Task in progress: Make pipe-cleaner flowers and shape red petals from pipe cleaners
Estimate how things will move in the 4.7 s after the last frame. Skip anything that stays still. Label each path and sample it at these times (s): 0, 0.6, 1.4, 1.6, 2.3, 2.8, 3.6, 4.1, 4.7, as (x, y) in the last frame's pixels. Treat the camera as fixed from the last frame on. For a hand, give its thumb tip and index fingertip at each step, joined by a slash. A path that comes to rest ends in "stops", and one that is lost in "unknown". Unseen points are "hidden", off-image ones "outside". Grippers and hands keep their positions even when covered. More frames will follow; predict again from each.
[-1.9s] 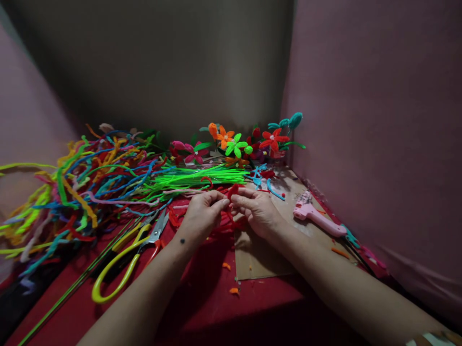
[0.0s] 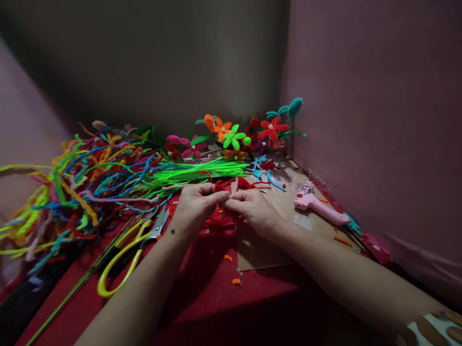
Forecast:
left hand: (231, 194)/(219, 206) (224, 191)/(220, 192) (225, 190)/(223, 196) (228, 192)/(226, 201) (234, 196)/(226, 206) (223, 187)/(217, 197) (229, 193)/(221, 201) (228, 190)/(222, 193) (232, 201)/(227, 193)
right hand: (223, 203)/(228, 214) (223, 209)/(229, 216) (224, 209)/(227, 218) (224, 208)/(226, 216) (227, 207)/(229, 212) (223, 217)/(232, 225) (225, 210)/(225, 215) (226, 205)/(229, 212) (230, 199)/(239, 209)

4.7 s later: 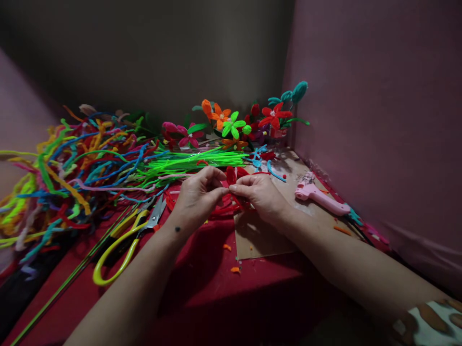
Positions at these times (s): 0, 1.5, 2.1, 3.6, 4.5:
left hand: (232, 190)/(226, 182) (232, 190)/(235, 189) (233, 188)/(233, 193) (237, 184)/(229, 197) (234, 189)/(228, 199)
right hand: (229, 188)/(239, 198) (238, 189)/(239, 188) (239, 193)/(242, 193) (233, 177)/(234, 186) (239, 178)/(232, 180)

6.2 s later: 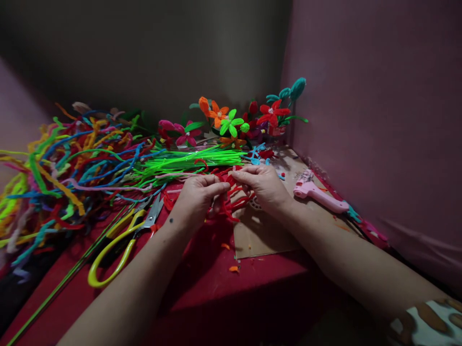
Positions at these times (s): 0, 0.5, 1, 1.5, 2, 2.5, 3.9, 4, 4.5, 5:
red pipe-cleaner petal: (228, 185) (230, 182) (231, 183) (232, 182) (234, 176) (230, 180) (226, 194) (223, 196) (216, 196) (217, 196)
left hand: (232, 185)/(225, 198) (231, 180)/(229, 191) (231, 180)/(227, 183) (232, 180)/(229, 181) (230, 180)/(227, 180) (227, 177)/(227, 175) (228, 181)/(222, 191) (226, 183)/(221, 193) (219, 182)/(213, 192) (221, 187)/(215, 191)
right hand: (234, 173)/(238, 183) (234, 172)/(238, 185) (234, 175)/(241, 185) (235, 173)/(236, 181) (230, 180)/(232, 181) (228, 190)/(238, 197) (230, 205)/(239, 206) (228, 207)/(239, 208) (216, 208)/(233, 209) (218, 205)/(226, 213)

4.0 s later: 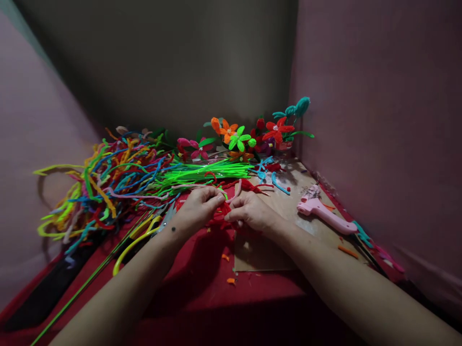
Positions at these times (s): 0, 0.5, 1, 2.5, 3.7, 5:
red pipe-cleaner petal: (224, 210) (219, 209) (219, 210) (233, 194) (239, 196) (228, 208)
left hand: (228, 198)/(223, 206) (222, 197)/(217, 205) (222, 202)/(218, 205) (219, 195)/(222, 206) (235, 215)/(229, 227) (222, 204)/(222, 207)
right hand: (228, 221)/(238, 222) (218, 221)/(233, 223) (219, 218)/(226, 226) (230, 199)/(240, 207) (236, 188)/(237, 190) (229, 198)/(233, 206)

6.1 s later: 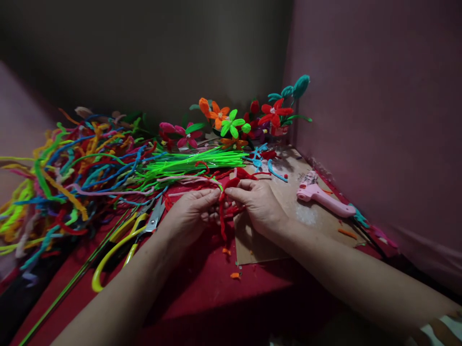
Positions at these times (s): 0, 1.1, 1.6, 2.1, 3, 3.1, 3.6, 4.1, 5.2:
red pipe-cleaner petal: (227, 194) (229, 191) (231, 190) (229, 192) (231, 192) (231, 193) (231, 192) (234, 189) (226, 184)
left hand: (225, 194)/(226, 199) (224, 197)/(235, 205) (231, 202)/(230, 213) (223, 203)/(224, 202) (225, 202)/(220, 206) (225, 203)/(220, 207) (228, 200)/(227, 205) (227, 198)/(227, 202) (228, 193)/(224, 198)
right hand: (227, 191)/(228, 196) (229, 188)/(239, 196) (230, 190)/(239, 199) (226, 191)/(235, 197) (229, 190)/(235, 198) (229, 190)/(236, 197) (229, 192)/(236, 198) (234, 187)/(241, 194) (233, 194)/(224, 187)

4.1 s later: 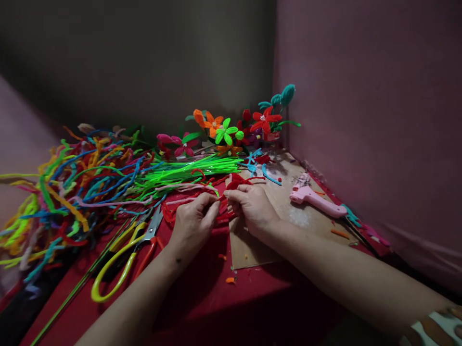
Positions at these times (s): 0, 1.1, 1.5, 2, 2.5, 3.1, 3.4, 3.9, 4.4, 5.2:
red pipe-cleaner petal: (227, 195) (219, 191) (257, 180) (240, 179) (231, 179) (231, 179) (231, 179) hidden hidden hidden
long red pipe cleaner: hidden hidden hidden hidden hidden (199, 183) (220, 189) (230, 196) (229, 165) (255, 181)
left hand: (221, 204)/(221, 208) (220, 199)/(218, 204) (252, 185)/(248, 192) (241, 172)/(236, 178) (217, 202)/(218, 205) (192, 188)/(191, 192) (206, 200)/(212, 200) (217, 207)/(218, 212) (209, 198)/(212, 197) (213, 200)/(214, 200)
right hand: (226, 193)/(233, 199) (223, 200)/(216, 194) (195, 265)/(212, 260) (195, 259)/(210, 254) (196, 261)/(210, 260) (206, 225)/(216, 238) (232, 176)/(223, 181) (252, 157)/(249, 166) (231, 178)/(231, 167) (223, 191)/(222, 196)

